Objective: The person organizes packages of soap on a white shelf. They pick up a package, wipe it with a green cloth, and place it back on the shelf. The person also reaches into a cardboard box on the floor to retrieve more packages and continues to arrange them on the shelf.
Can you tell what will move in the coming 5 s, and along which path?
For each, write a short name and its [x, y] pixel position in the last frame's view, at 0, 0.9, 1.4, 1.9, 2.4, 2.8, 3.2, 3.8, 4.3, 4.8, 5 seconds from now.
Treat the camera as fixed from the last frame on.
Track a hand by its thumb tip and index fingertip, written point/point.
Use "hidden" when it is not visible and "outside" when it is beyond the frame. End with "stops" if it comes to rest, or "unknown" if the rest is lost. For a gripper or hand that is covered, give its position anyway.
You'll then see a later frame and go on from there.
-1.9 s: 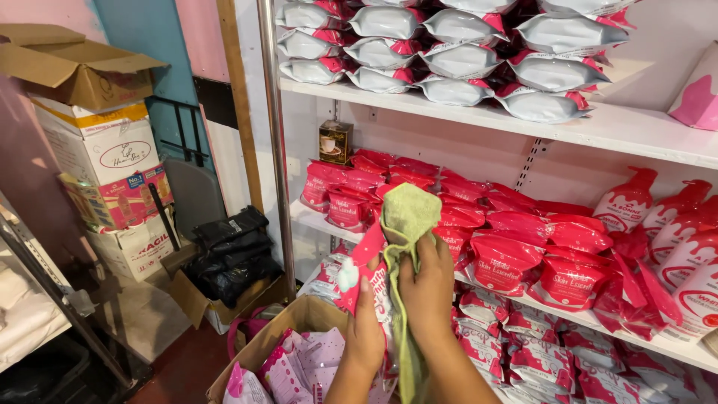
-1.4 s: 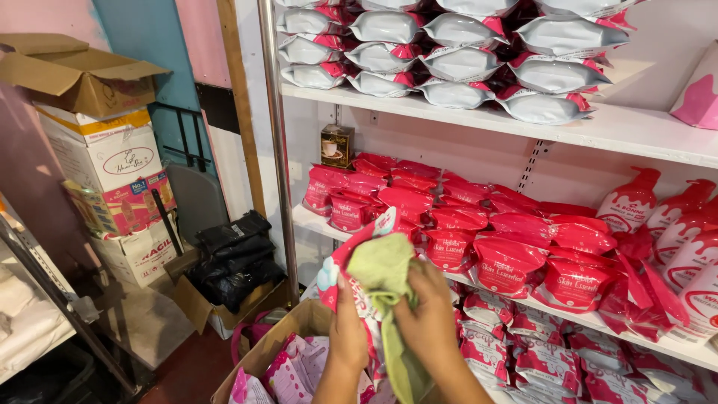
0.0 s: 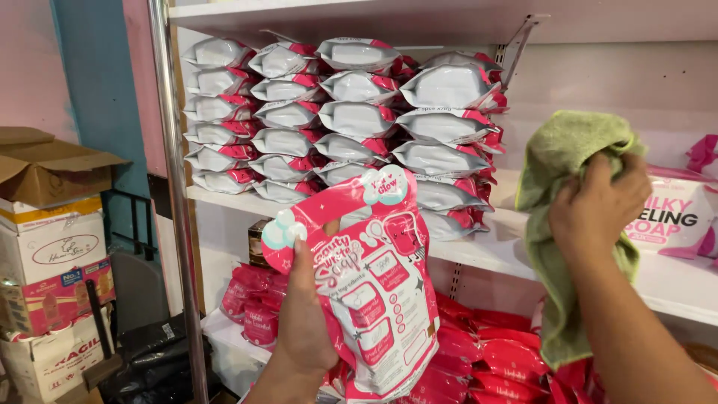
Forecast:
pink and white soap pouch: [365, 286] [414, 219] [428, 267] [433, 279] [425, 240] [442, 205] [461, 57] [449, 47] [449, 49] [449, 52] [439, 57]
green cloth: [570, 202] [501, 231] stops
left hand: [299, 238]/[350, 213] [452, 248]/[399, 191] [404, 329]/[405, 206] [397, 336]/[419, 207] [399, 288]/[415, 178] [425, 230]/[445, 141] [412, 97]/[393, 46] [438, 188]/[439, 123] [469, 126]/[440, 59] [460, 126]/[448, 57] [440, 157]/[431, 90]
right hand: [573, 190]/[589, 167] [410, 275]/[419, 234] [424, 280]/[440, 210] [467, 267]/[527, 160] [431, 325]/[482, 187] [461, 262]/[464, 183] [466, 82]/[496, 18] [466, 42]/[529, 23] [488, 37]/[509, 51] [459, 106]/[495, 51] [429, 128]/[450, 81]

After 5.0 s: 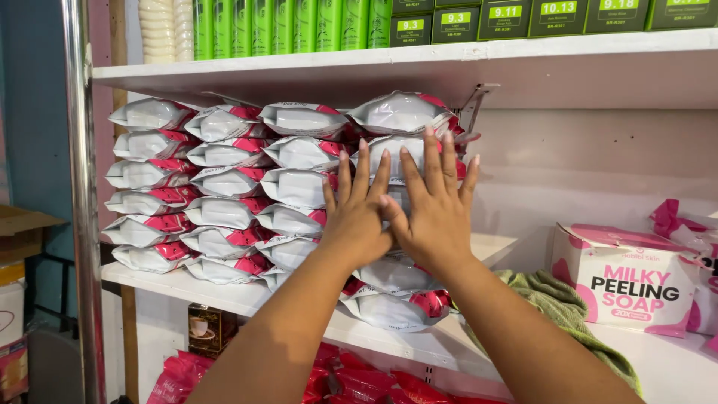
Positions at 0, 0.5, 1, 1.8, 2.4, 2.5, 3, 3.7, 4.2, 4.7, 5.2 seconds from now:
left hand: [399, 225]/[386, 154] [368, 296]/[368, 231] [344, 301]/[343, 229] [357, 298]/[351, 220] [374, 295]/[366, 224] [372, 291]/[363, 220] [362, 287]/[362, 211] [304, 313]/[322, 252] [285, 313]/[294, 251] [260, 292]/[217, 236] [225, 286]/[228, 237]
right hand: [383, 197]/[405, 147] [369, 199]/[385, 136] [358, 217]/[377, 154] [359, 248]/[383, 189] [368, 257]/[383, 200] [371, 262]/[382, 208] [358, 271]/[374, 219] [352, 335]/[358, 280] [345, 365]/[352, 310] [271, 347]/[269, 296] [249, 319]/[251, 271]

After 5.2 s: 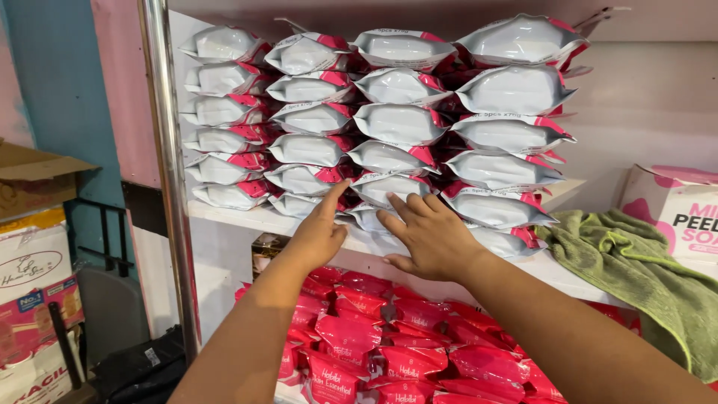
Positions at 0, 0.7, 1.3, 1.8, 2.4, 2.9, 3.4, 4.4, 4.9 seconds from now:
left hand: [345, 230]/[344, 180] [363, 245]/[366, 175] [361, 244]/[364, 178] [360, 244]/[350, 175] [295, 205]/[261, 171] [320, 206]/[281, 167] [316, 204]/[281, 169] [328, 205]/[288, 167] [327, 204]/[288, 165]
right hand: [389, 261]/[385, 213] [386, 213]/[392, 164] [378, 177]/[380, 133] [364, 142]/[390, 108] [331, 154]/[343, 114] [304, 139]/[309, 86] [295, 153]/[313, 104] [308, 207]/[301, 159] [315, 222]/[309, 179]

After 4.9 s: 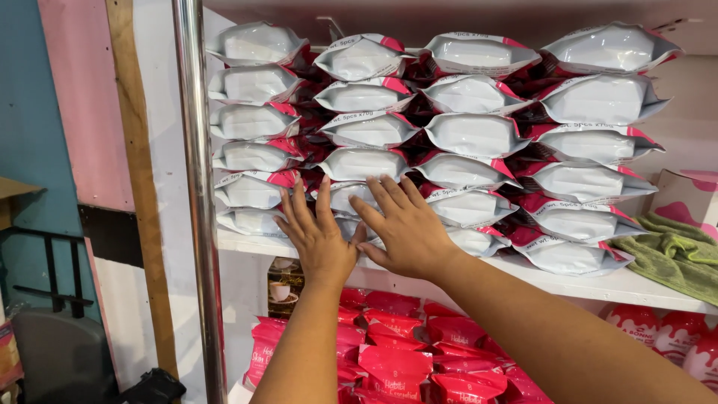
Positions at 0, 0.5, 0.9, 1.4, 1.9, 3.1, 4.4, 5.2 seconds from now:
left hand: [364, 224]/[324, 181] [352, 230]/[322, 181] [339, 249]/[309, 197] [282, 229]/[226, 213] [281, 231]/[225, 214] [275, 247]/[241, 199] [270, 270]/[221, 240] outside
right hand: [363, 247]/[354, 196] [371, 266]/[352, 229] [368, 276]/[342, 237] [291, 257]/[279, 242] [287, 258]/[274, 238] [255, 169]/[250, 111] [345, 185]/[324, 112] outside/[407, 357]

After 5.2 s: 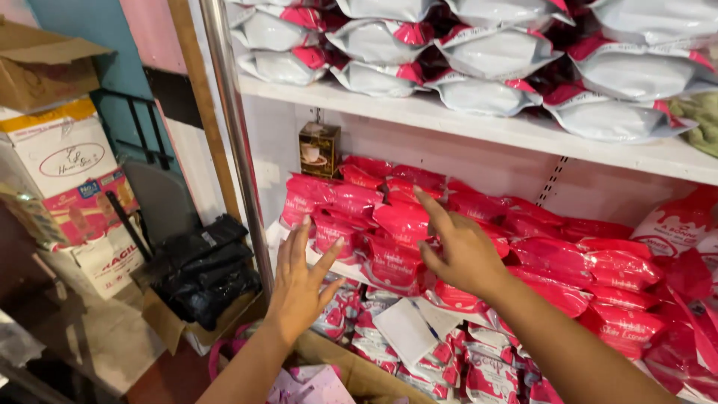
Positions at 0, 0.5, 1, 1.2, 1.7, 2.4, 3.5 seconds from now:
white spiral notebook: [413, 328] [413, 328] [413, 328] [413, 328] [441, 323] [440, 341] [419, 366]
blue pen: [426, 321] [426, 321] [426, 321] [426, 321] [426, 321] [449, 336] [440, 361]
left hand: [342, 279]/[341, 241] [411, 359]/[407, 319] [423, 384]/[403, 344] [431, 386]/[402, 348] [436, 394]/[406, 357] [430, 394]/[402, 386] outside/[406, 398]
right hand: [422, 250]/[421, 192] [433, 343]/[435, 340] [437, 375]/[439, 355] [434, 375]/[435, 357] [438, 357]/[439, 344] [456, 387]/[456, 370] [454, 375]/[456, 365]

